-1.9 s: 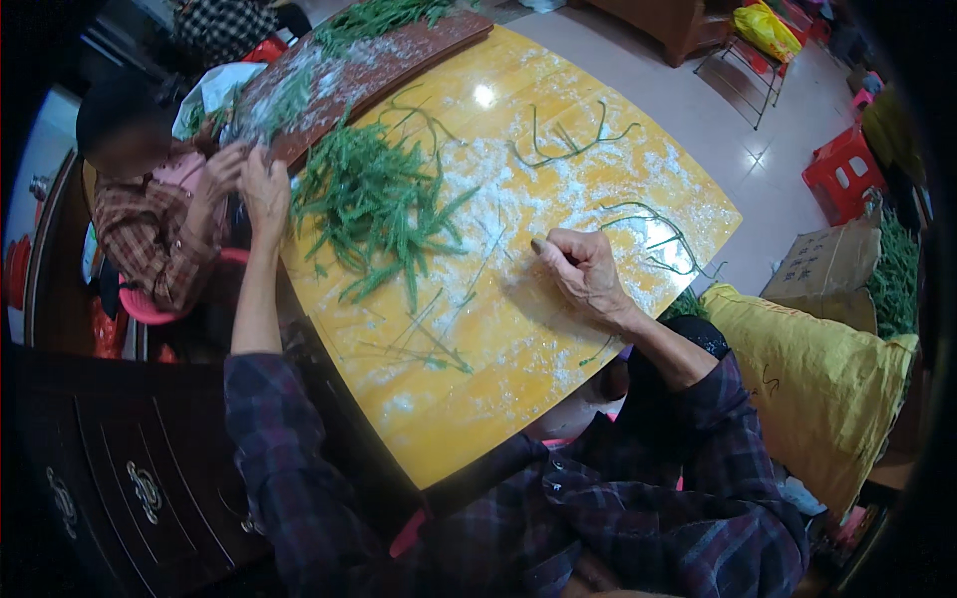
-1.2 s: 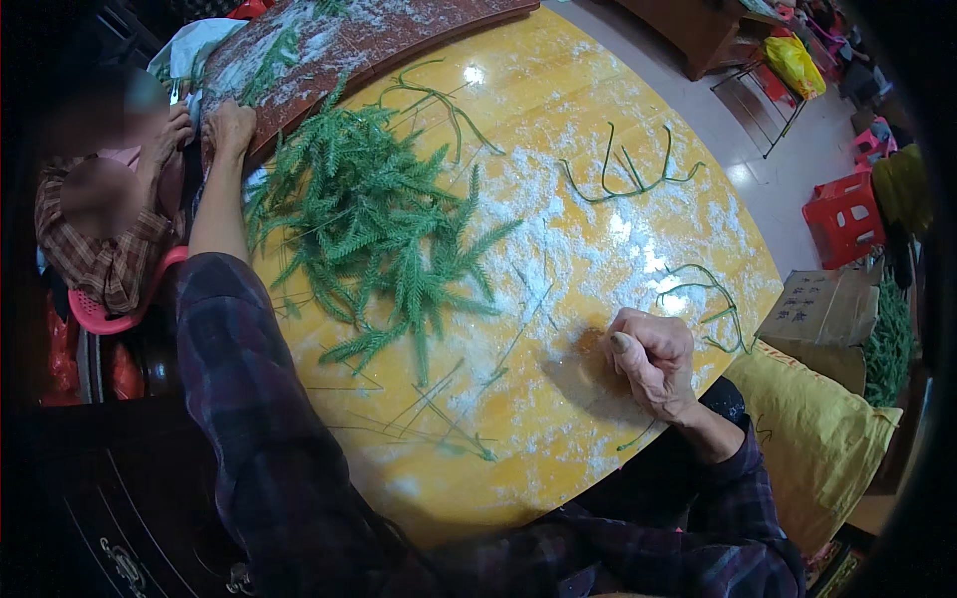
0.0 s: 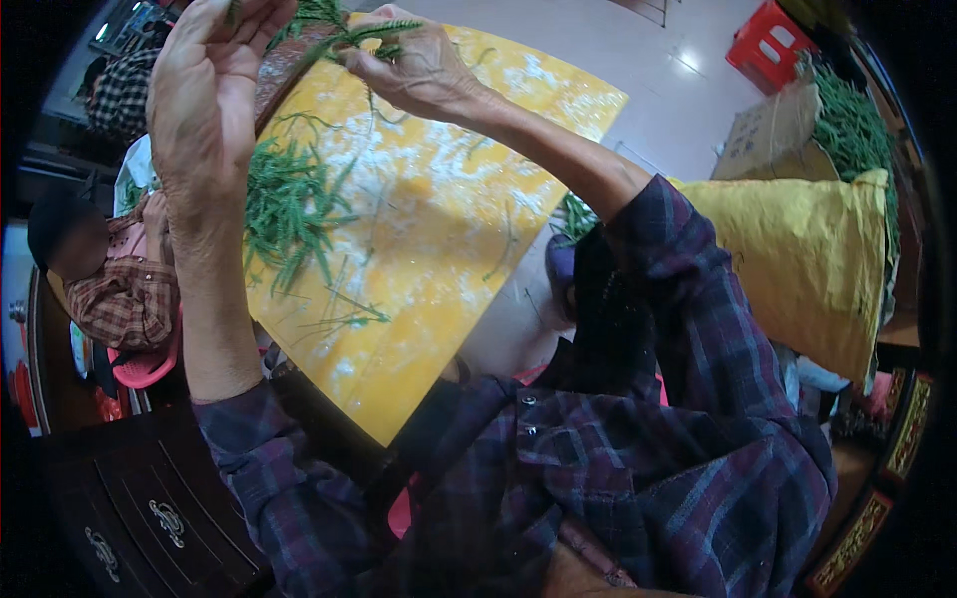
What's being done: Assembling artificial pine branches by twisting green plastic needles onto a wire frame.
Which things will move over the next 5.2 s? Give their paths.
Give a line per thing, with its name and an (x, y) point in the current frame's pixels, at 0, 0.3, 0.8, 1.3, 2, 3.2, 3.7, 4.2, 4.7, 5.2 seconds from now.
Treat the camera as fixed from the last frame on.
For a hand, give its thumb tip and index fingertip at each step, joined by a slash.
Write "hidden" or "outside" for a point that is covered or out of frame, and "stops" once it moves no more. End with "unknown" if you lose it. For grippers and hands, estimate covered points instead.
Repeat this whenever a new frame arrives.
green artificial pine branch: (338, 30) (441, 75) (402, 102) (431, 99) (439, 105) (425, 150) (443, 188) (433, 183) (447, 176) (454, 166)
left hand: (184, 25)/(219, 4) (409, 156)/(429, 146) (312, 159)/(321, 148) (318, 167)/(328, 153) (341, 168)/(351, 160) (342, 158)/(354, 153) (403, 140)/(417, 137) (399, 146)/(414, 143) (433, 158)/(448, 161) (434, 149)/(442, 141)
right hand: (332, 74)/(350, 28) (438, 69)/(427, 79) (474, 121)/(459, 102) (479, 91)/(465, 85) (482, 87)/(479, 72) (455, 136)/(465, 118) (443, 144)/(452, 153) (444, 146)/(435, 149) (445, 155)/(443, 156) (451, 140)/(454, 145)

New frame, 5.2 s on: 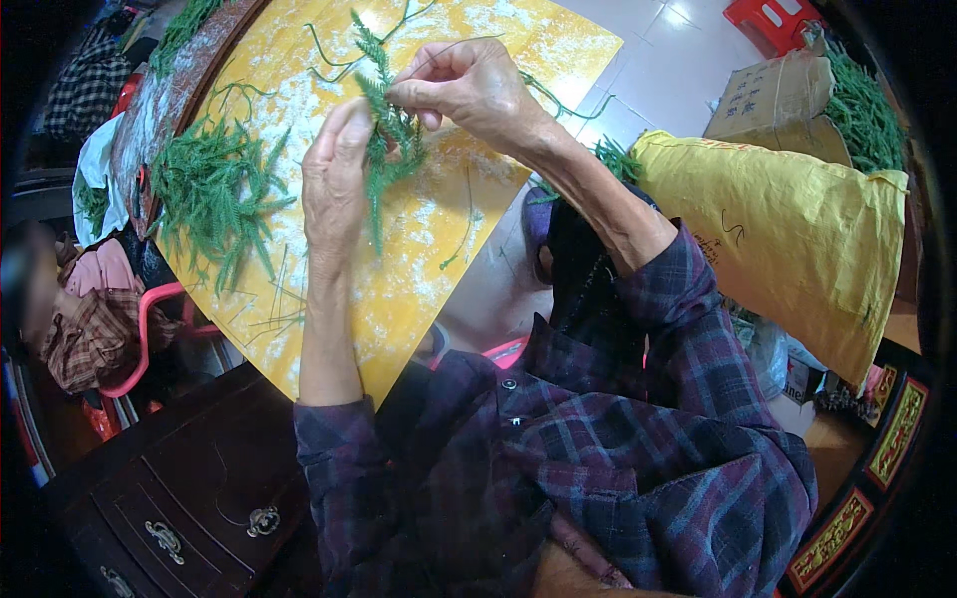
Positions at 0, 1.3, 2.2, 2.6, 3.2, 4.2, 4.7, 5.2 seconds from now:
green artificial pine branch: (395, 132) (393, 155) (403, 149) (412, 150) (417, 145) (421, 143) stops
left hand: (370, 110)/(383, 98) (367, 128)/(379, 121) (379, 135)/(381, 122) (389, 140)/(388, 126) (348, 122)/(351, 98) (393, 133)/(399, 106) (389, 117)/(403, 82) (397, 115)/(398, 91)
right hand: (392, 96)/(397, 103) (386, 110)/(382, 105) (396, 106)/(395, 105) (401, 116)/(401, 112) (418, 109)/(421, 111) (414, 103)/(409, 106) (414, 93)/(409, 101) (416, 89)/(409, 98)

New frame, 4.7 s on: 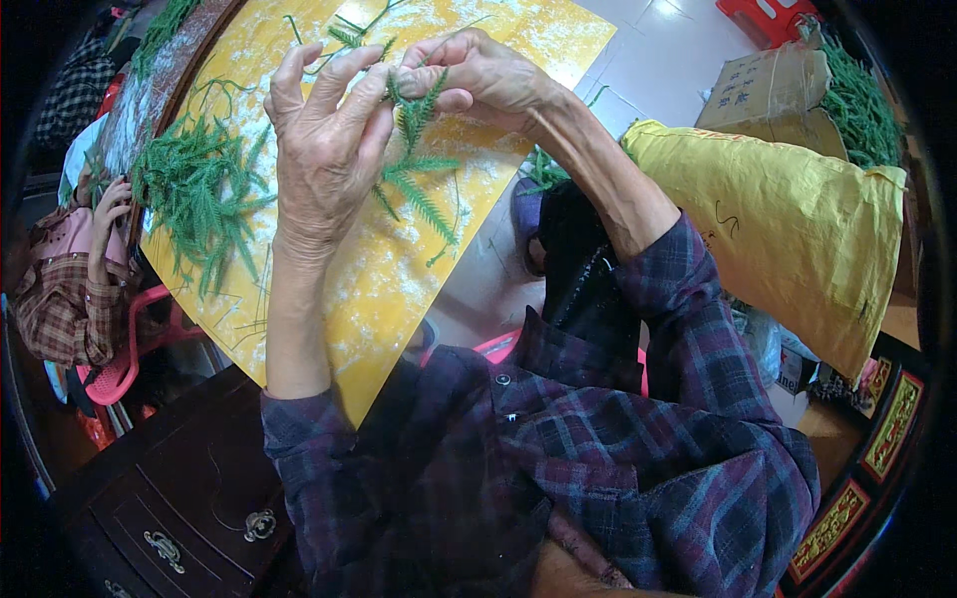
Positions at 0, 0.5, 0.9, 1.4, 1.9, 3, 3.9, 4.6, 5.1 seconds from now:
green artificial pine branch: (410, 132) (410, 132) (411, 135) (408, 163) (392, 157) (399, 157) (397, 150) (414, 146) (413, 152)
left hand: (373, 108)/(387, 70) (381, 105)/(382, 79) (380, 103)/(383, 85) (379, 134)/(386, 134) (382, 126)/(379, 143) (377, 132)/(380, 141) (370, 128)/(378, 108) (377, 142)/(387, 101) (375, 146)/(387, 107)
right hand: (399, 82)/(394, 90) (402, 77)/(394, 87) (406, 79)/(409, 90) (406, 126)/(420, 129) (398, 117)/(418, 120) (386, 119)/(406, 129) (402, 102)/(397, 117) (397, 102)/(405, 114) (392, 110)/(400, 116)

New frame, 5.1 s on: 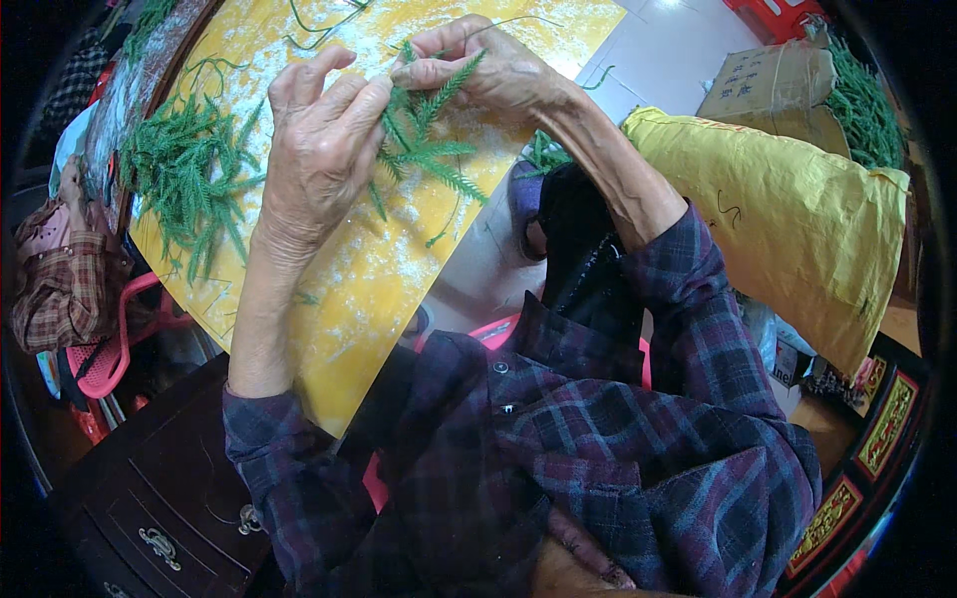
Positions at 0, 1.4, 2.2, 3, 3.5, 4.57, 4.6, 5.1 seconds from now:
green artificial pine branch: (414, 127) (408, 125) (425, 108) (427, 106) (418, 119) (407, 127) stops
left hand: (373, 120)/(389, 79) (384, 91)/(388, 106) (400, 89)/(406, 88) (393, 84)/(397, 65) (385, 98)/(387, 88) (371, 107)/(377, 88) (370, 108)/(377, 88) (370, 109)/(390, 81)
right hand: (393, 83)/(401, 90) (393, 80)/(406, 89) (402, 65)/(417, 74) (405, 67)/(408, 67) (408, 100)/(411, 90) (402, 102)/(394, 75) (401, 104)/(392, 77) (402, 102)/(405, 106)

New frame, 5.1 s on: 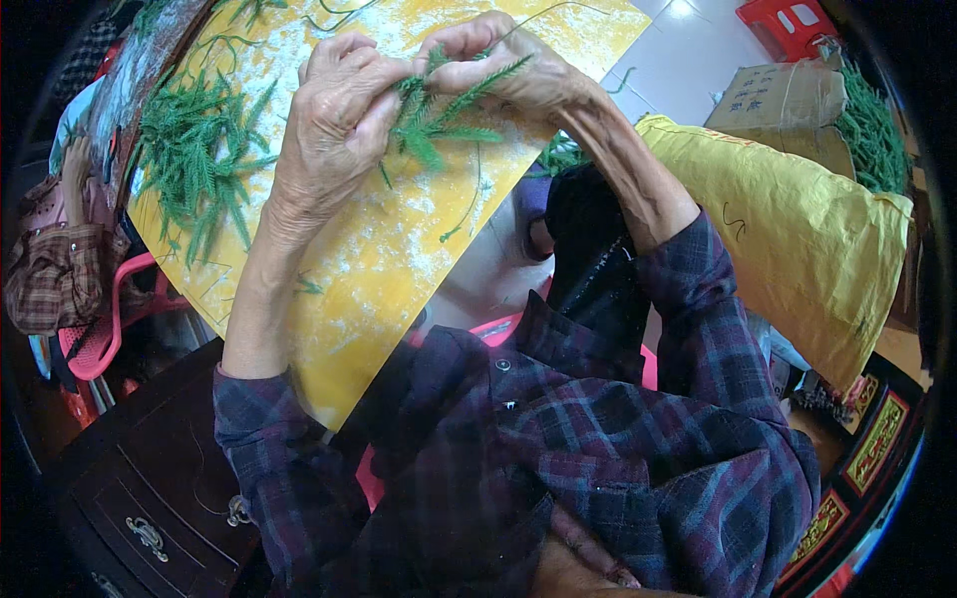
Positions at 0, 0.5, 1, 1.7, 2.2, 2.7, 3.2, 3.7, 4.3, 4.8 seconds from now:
green artificial pine branch: (425, 112) (439, 99) (438, 107) (414, 116) (421, 90) (410, 94) (404, 103) (395, 94) stops
left hand: (390, 95)/(414, 67) (395, 80)/(413, 44) (400, 87)/(420, 49) (389, 72)/(401, 92) (409, 74)/(408, 67) (384, 76)/(377, 61) (382, 78)/(392, 77) (360, 79)/(359, 63) (376, 81)/(374, 73) (369, 84)/(365, 74)
right hand: (424, 90)/(425, 94) (439, 49)/(427, 56) (425, 56)/(434, 67) (414, 83)/(419, 91) (426, 36)/(420, 55) (421, 60)/(407, 60) (415, 66)/(415, 73) (440, 21)/(436, 5) (416, 62)/(416, 42) (411, 71)/(410, 51)

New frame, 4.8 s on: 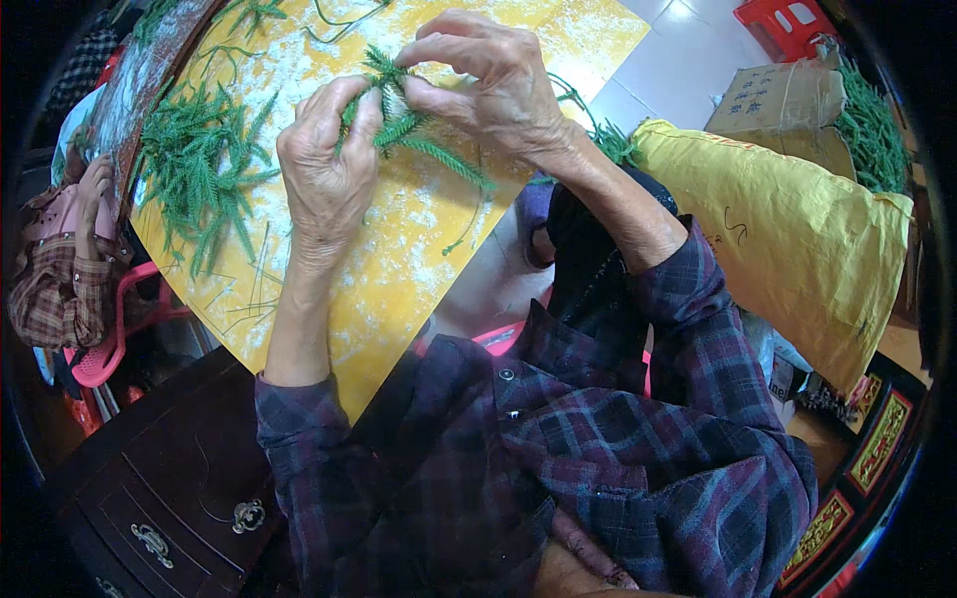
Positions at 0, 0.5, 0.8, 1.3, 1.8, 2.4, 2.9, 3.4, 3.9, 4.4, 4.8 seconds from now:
green artificial pine branch: (392, 111) (388, 120) (389, 125) (398, 137) (397, 132) (379, 117) (373, 106) (378, 111) (388, 122) (390, 126) (375, 104)
left hand: (371, 99)/(367, 89) (364, 97)/(378, 93) (373, 104)/(386, 106) (381, 117)/(395, 118) (377, 106)/(387, 105) (354, 91)/(367, 89) (330, 95)/(342, 70) (358, 104)/(353, 74) (376, 111)/(374, 83) (370, 99)/(381, 105) (346, 101)/(347, 69)
right hand: (413, 87)/(412, 66) (419, 97)/(414, 90) (419, 101)/(410, 84) (423, 110)/(408, 96) (423, 106)/(418, 93) (424, 70)/(410, 65) (428, 73)/(413, 58) (423, 62)/(411, 51) (412, 99)/(408, 86) (414, 97)/(402, 94) (423, 58)/(413, 54)

